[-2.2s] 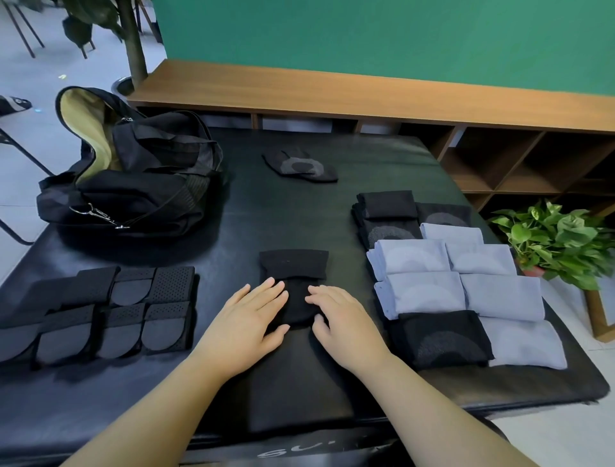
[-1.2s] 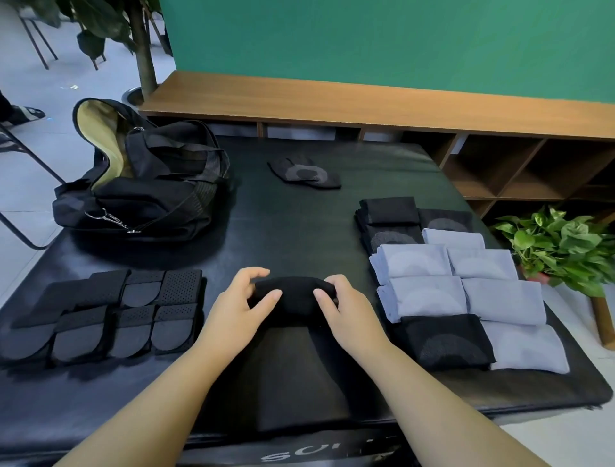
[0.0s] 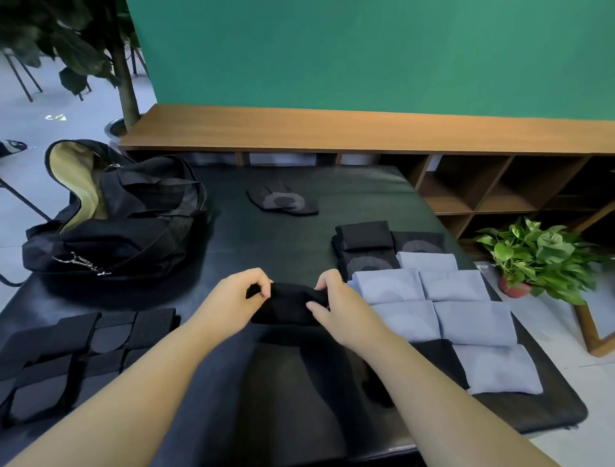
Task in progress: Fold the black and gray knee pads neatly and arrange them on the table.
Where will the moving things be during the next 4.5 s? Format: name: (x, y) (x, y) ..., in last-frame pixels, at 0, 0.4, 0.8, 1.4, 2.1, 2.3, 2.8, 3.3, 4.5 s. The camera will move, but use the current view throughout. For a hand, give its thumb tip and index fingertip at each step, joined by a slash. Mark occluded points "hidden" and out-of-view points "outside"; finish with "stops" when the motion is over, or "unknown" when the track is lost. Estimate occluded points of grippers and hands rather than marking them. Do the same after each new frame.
black knee pad: (286, 304) (345, 261) (381, 240) (373, 257) (360, 253) (359, 252) (370, 256) stops
black knee pad with gray ring: (283, 200) (283, 200) (283, 200) (283, 200) (283, 200) (283, 200) (283, 200) (283, 201) (273, 293)
left hand: (261, 294)/(268, 297) (318, 256)/(335, 256) (346, 239)/(366, 234) (347, 250)/(361, 245) (307, 223)/(306, 210) (307, 221)/(302, 209) (301, 225)/(292, 209) (301, 223)/(300, 210) (271, 347)/(284, 324)
right hand: (308, 298)/(320, 289) (372, 258)/(378, 256) (406, 235)/(410, 230) (397, 252)/(389, 243) (372, 250)/(376, 230) (373, 250)/(376, 230) (371, 250)/(375, 231) (371, 250)/(374, 230) (296, 327)/(300, 297)

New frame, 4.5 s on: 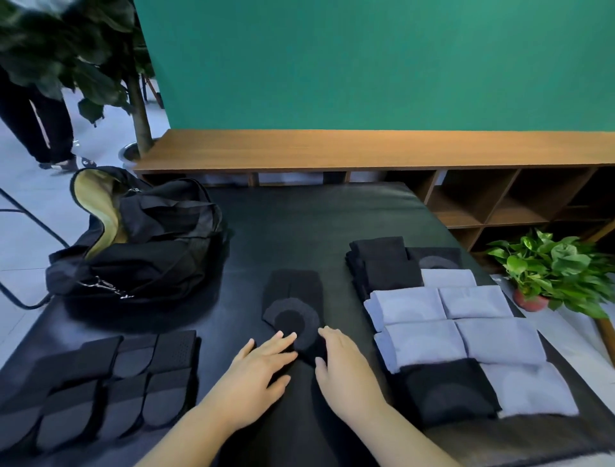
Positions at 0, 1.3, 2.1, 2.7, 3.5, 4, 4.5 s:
black knee pad with gray ring: (292, 313) (314, 324) (315, 328) (290, 344) (315, 340) (316, 345) (297, 343)
left hand: (293, 369)/(305, 344) (305, 335)/(303, 325) (332, 321)/(335, 293) (273, 339)/(264, 302) (293, 346)/(293, 351) (284, 368)/(302, 364) (282, 333)/(262, 293)
right hand: (317, 348)/(320, 317) (342, 377)/(317, 353) (336, 385)/(313, 356) (328, 395)/(323, 392) (328, 395)/(312, 381) stops

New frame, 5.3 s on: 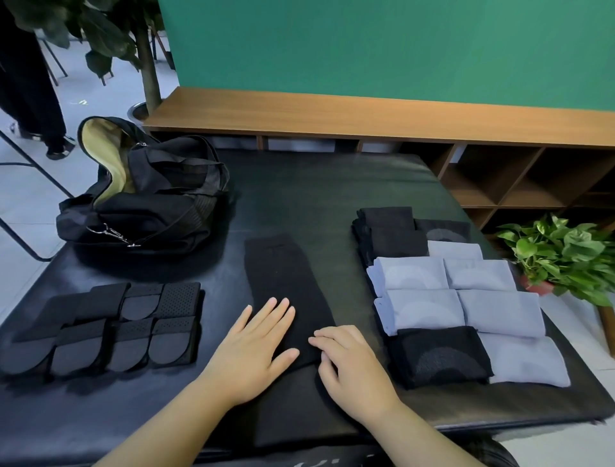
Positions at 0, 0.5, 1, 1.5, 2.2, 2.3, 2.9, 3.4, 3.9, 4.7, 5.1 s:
black knee pad with gray ring: (286, 297) (293, 303) (292, 296) (291, 289) (296, 291) (299, 292) (297, 296) (305, 295) (297, 302) (297, 307) (302, 312)
left hand: (298, 347)/(291, 303) (279, 362)/(284, 341) (277, 350)/(263, 300) (260, 315)/(254, 295) (274, 327)/(272, 324) (273, 324)/(263, 313) (275, 339)/(279, 333) (272, 330)/(264, 300) (301, 373)/(297, 328) (281, 356)/(281, 358) (293, 371)/(283, 328)
right hand: (324, 354)/(308, 342) (340, 374)/(310, 345) (321, 334)/(320, 331) (321, 306)/(326, 311) (313, 333)/(307, 321) (310, 340)/(300, 327) (329, 323)/(325, 301) (319, 351)/(305, 339) (329, 333)/(324, 312) (324, 354)/(315, 343) (327, 338)/(319, 330)

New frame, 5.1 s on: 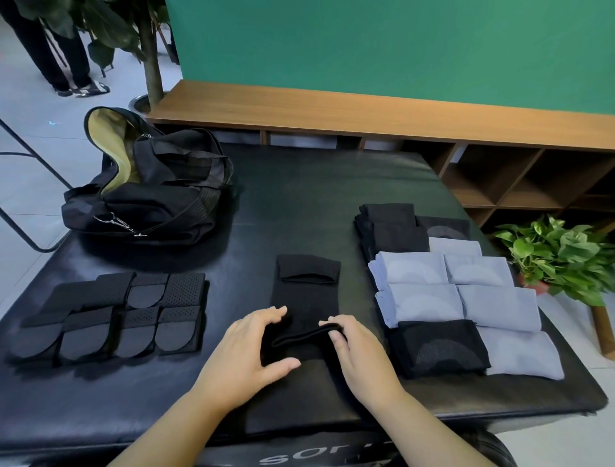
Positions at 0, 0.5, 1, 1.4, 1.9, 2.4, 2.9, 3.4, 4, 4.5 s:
black knee pad with gray ring: (306, 303) (305, 292) (305, 290) (306, 290) (296, 317) (291, 317) (287, 310) (293, 314) (308, 295) (360, 263)
left hand: (297, 359)/(288, 318) (274, 304)/(265, 284) (275, 319)/(280, 309) (280, 329)/(282, 313) (276, 336)/(268, 340) (277, 332)/(264, 301) (267, 295)/(236, 269) (267, 300)/(272, 276) (292, 276)/(301, 268) (334, 250)/(355, 244)
right hand: (329, 329)/(321, 321) (329, 296)/(333, 301) (330, 290)/(338, 300) (321, 324)/(321, 309) (322, 340)/(325, 340) (317, 322)/(318, 312) (317, 294)/(319, 291) (319, 298)/(320, 277) (328, 288)/(328, 284) (384, 254)/(388, 244)

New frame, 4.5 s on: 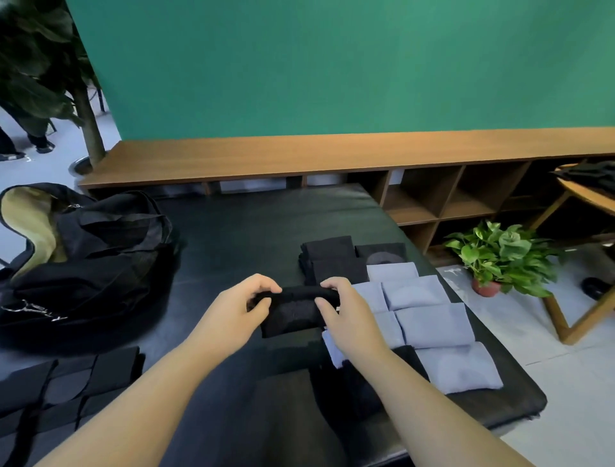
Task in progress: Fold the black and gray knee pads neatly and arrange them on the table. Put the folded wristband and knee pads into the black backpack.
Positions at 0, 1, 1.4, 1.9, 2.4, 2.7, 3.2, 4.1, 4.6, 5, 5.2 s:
black knee pad with gray ring: (293, 309) (391, 242) (387, 249) (382, 251) stops
black duffel bag: (82, 258) (82, 258) (82, 258) (82, 258) (82, 258) (82, 258) (82, 258) (142, 261) (201, 269) (203, 272) (205, 273)
left hand: (266, 300)/(282, 293) (368, 234)/(383, 231) (364, 239)/(375, 241) (369, 246)/(370, 244) (294, 272)/(300, 275) (211, 299)/(216, 289) (92, 296)/(60, 251) (164, 277)/(169, 274) (223, 300)/(236, 282) (200, 347)/(213, 313) (161, 407)/(158, 374)
right hand: (317, 295)/(320, 284) (414, 235)/(405, 229) (402, 245)/(402, 235) (396, 250)/(397, 246) (333, 259)/(332, 244) (271, 298)/(269, 278) (237, 349)/(241, 313) (250, 338)/(250, 307) (250, 309)/(245, 270) (239, 323)/(235, 314) (241, 323)/(239, 319)

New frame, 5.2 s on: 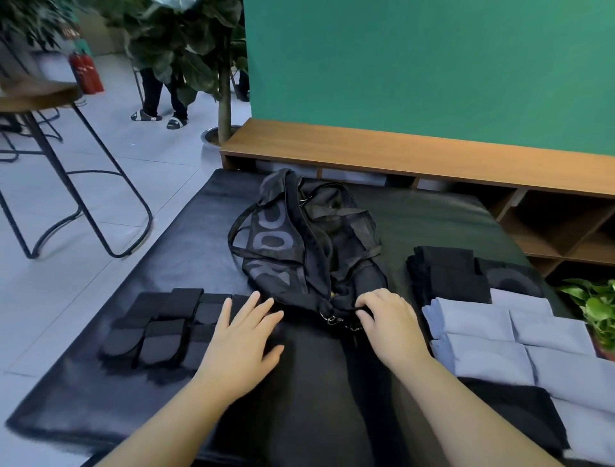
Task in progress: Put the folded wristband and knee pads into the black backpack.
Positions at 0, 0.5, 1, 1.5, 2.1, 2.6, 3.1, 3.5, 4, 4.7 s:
black duffel bag: (309, 250) (311, 260) (318, 281) (329, 286) (322, 291) stops
folded black wristband: (234, 345) (234, 345) (234, 345) (234, 345) (234, 345) (218, 360) (217, 364) (224, 328) (227, 324) (236, 373)
folded black mesh wristband: (240, 306) (240, 306) (240, 306) (240, 306) (240, 306) (240, 306) (240, 306) (240, 306) (229, 337) (236, 391)
left hand: (279, 356)/(278, 327) (245, 370)/(242, 365) (263, 338)/(262, 316) (256, 334)/(257, 314) (230, 341)/(231, 319) (197, 366)/(197, 334) (189, 364)/(197, 337) (197, 366)/(198, 338) (197, 368)/(198, 339) (193, 362)/(189, 368)
right hand: (358, 306)/(354, 302) (361, 320)/(358, 317) (370, 356)/(367, 362) (371, 337)/(371, 358) (304, 329)/(294, 327) (208, 378)/(212, 345) (211, 383)/(213, 350) (218, 338)/(225, 314) (214, 340)/(231, 308) (228, 399)/(238, 356)

